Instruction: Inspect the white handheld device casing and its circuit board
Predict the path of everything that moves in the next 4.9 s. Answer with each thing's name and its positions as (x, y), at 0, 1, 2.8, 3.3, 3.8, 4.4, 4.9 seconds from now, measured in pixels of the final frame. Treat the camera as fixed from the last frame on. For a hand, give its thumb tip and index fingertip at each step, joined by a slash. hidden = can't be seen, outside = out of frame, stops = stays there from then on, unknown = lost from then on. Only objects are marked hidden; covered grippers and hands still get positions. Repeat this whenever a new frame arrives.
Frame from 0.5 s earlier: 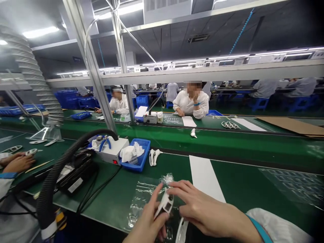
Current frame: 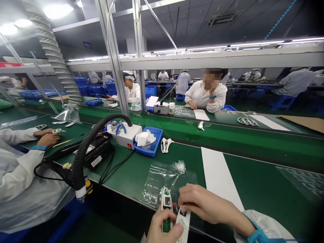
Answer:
white device body with green circuit board: (167, 211) (167, 220) hidden hidden hidden (83, 221) (77, 234)
white front casing with display window and buttons: (183, 225) (182, 235) (173, 225) (173, 225) (125, 212) (92, 211) (85, 221)
left hand: (181, 222)/(178, 225) (186, 228)/(178, 225) unknown
right hand: (180, 206)/(183, 214) (176, 210)/(179, 216) (177, 206)/(180, 217) (173, 210)/(180, 216) (118, 209)/(119, 217) (92, 197)/(91, 215) (86, 205)/(85, 220)

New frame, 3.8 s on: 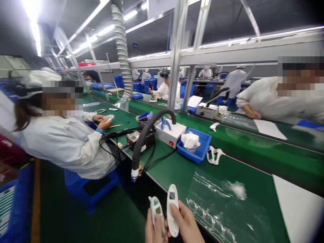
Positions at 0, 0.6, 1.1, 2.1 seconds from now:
white device body with green circuit board: hidden (132, 196) (127, 204) (159, 223)
white front casing with display window and buttons: (173, 210) (140, 192) (134, 197) (185, 230)
right hand: (168, 203)/(165, 210) (141, 179)/(138, 194) (137, 184)/(133, 196) (191, 221)/(175, 225)

